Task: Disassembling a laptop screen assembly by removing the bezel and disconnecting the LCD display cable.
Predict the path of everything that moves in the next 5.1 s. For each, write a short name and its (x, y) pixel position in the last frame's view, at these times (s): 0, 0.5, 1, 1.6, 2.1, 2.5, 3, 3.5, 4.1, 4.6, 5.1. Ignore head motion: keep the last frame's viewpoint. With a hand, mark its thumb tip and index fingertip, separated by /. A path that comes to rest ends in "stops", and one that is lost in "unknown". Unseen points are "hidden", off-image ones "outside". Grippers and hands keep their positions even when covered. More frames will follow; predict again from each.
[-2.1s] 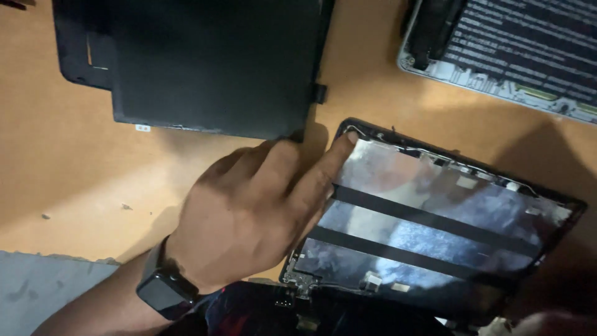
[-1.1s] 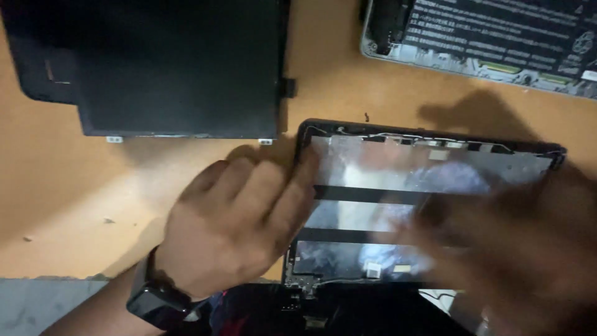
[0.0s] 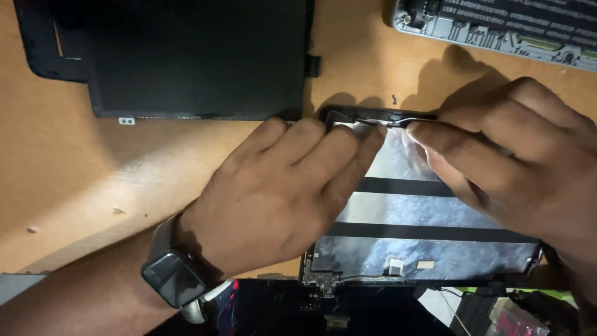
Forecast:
thin white cable: (403, 120) (407, 118) (405, 119) (408, 118) (409, 118) (408, 118) (408, 119) (402, 121) (419, 118) (430, 123) (457, 132)
left hand: (349, 155)/(379, 130) (364, 181)/(379, 129) (368, 179)/(381, 127) (367, 170)/(383, 125) (367, 168)/(392, 123) (367, 172)/(389, 122) (365, 179)/(389, 126) (364, 177)/(390, 121) (371, 181)/(381, 130) (381, 173)/(390, 171) (407, 124)/(430, 128)
right hand: (416, 133)/(420, 126) (418, 121)/(423, 117) (415, 131)/(424, 121) (438, 121)/(425, 122) (435, 121)/(423, 121) (436, 123)/(416, 124) (433, 123)/(411, 124) (430, 122)/(415, 111) (443, 121)/(440, 122) (523, 100)/(509, 88) (529, 135)/(529, 105)

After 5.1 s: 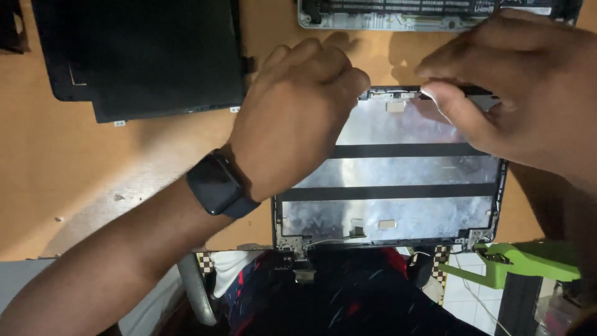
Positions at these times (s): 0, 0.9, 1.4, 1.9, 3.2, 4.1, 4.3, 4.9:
left hand: (331, 96)/(347, 95) (327, 91)/(340, 94) (334, 91)/(332, 98) (334, 91)/(338, 93) (336, 91)/(331, 101) (340, 98)/(333, 109) (339, 104)/(331, 114) (354, 115)/(338, 124)
right hand: (434, 89)/(430, 66) (390, 97)/(392, 92) (375, 103)/(369, 100) (373, 108)/(360, 98) (367, 90)/(371, 95) (361, 94)/(366, 90) stops

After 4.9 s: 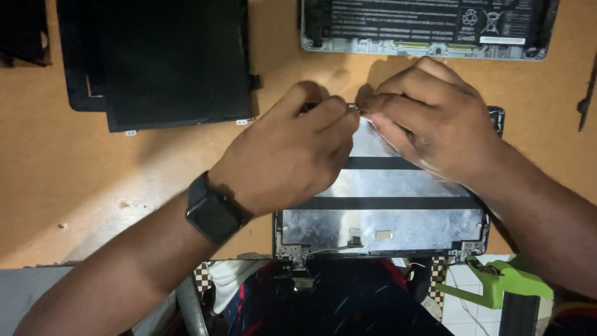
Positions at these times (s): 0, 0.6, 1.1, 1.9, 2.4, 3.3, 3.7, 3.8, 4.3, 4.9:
thin white cable: (354, 107) (353, 107) (355, 108) (359, 107) (368, 106) stops
left hand: (352, 128)/(336, 137) (333, 129)/(339, 128) (349, 114)/(344, 116) (346, 119)/(350, 118) (352, 100)/(346, 114) (345, 96)/(346, 109) (346, 101)/(342, 110) (347, 102)/(344, 109) (338, 93)/(344, 106) (344, 92)/(350, 100)
right hand: (361, 109)/(359, 104) (361, 109)/(366, 108) (361, 110)/(365, 107) (408, 83)/(402, 81) (396, 96)/(388, 96) (379, 101)/(371, 107) (381, 101)/(379, 107) (381, 100)/(379, 105) (381, 102)/(379, 108) (386, 100)/(377, 109)

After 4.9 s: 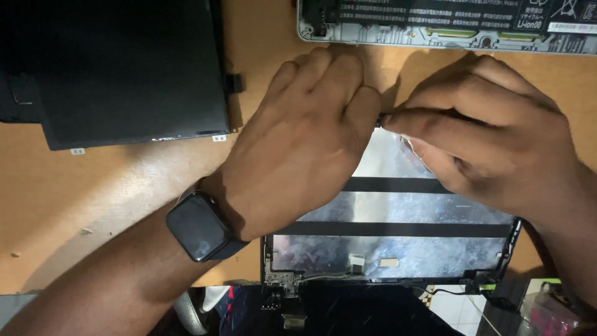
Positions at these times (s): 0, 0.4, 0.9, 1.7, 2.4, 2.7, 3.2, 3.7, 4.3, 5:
left hand: (350, 103)/(357, 111) (348, 104)/(358, 111) (341, 104)/(349, 120) (350, 106)/(355, 120) (348, 111)/(355, 121) (353, 109)/(356, 122) (350, 108)/(356, 120) (348, 108)/(356, 115) (348, 116)/(347, 120) (347, 115)/(349, 117)
right hand: (404, 111)/(392, 122) (401, 112)/(390, 122) (419, 113)/(403, 122) (406, 119)/(391, 124) (410, 109)/(398, 108) (406, 114)/(396, 120) (407, 113)/(396, 121) (398, 121)/(390, 119) (403, 114)/(384, 124) (396, 106)/(395, 119)

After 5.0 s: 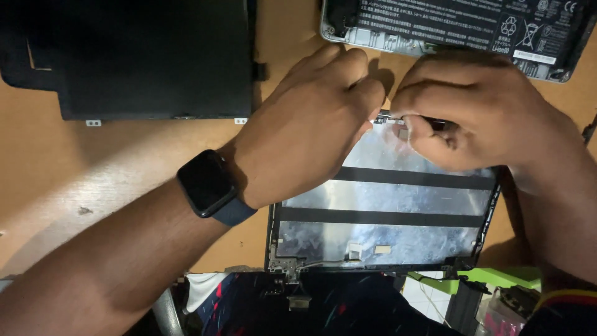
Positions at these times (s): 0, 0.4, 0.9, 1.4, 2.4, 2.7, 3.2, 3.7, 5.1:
thin white cable: (381, 117) (378, 118) (383, 115) (389, 118) (395, 120) (396, 121) (393, 123) (383, 119) (396, 118)
left hand: (360, 111)/(363, 113) (357, 112)/(362, 115) (367, 116)/(364, 110) (356, 109)/(358, 119) (351, 110)/(358, 125) (359, 106)/(361, 122) (361, 105)/(364, 117) (374, 119)/(368, 106) (347, 113)/(367, 115)
right hand: (403, 106)/(400, 118) (393, 103)/(386, 121) (403, 103)/(398, 106) (400, 103)/(397, 114) (404, 106)/(392, 113) (405, 107)/(396, 115) (404, 104)/(396, 127) (383, 117)/(395, 119) (426, 86)/(424, 91)

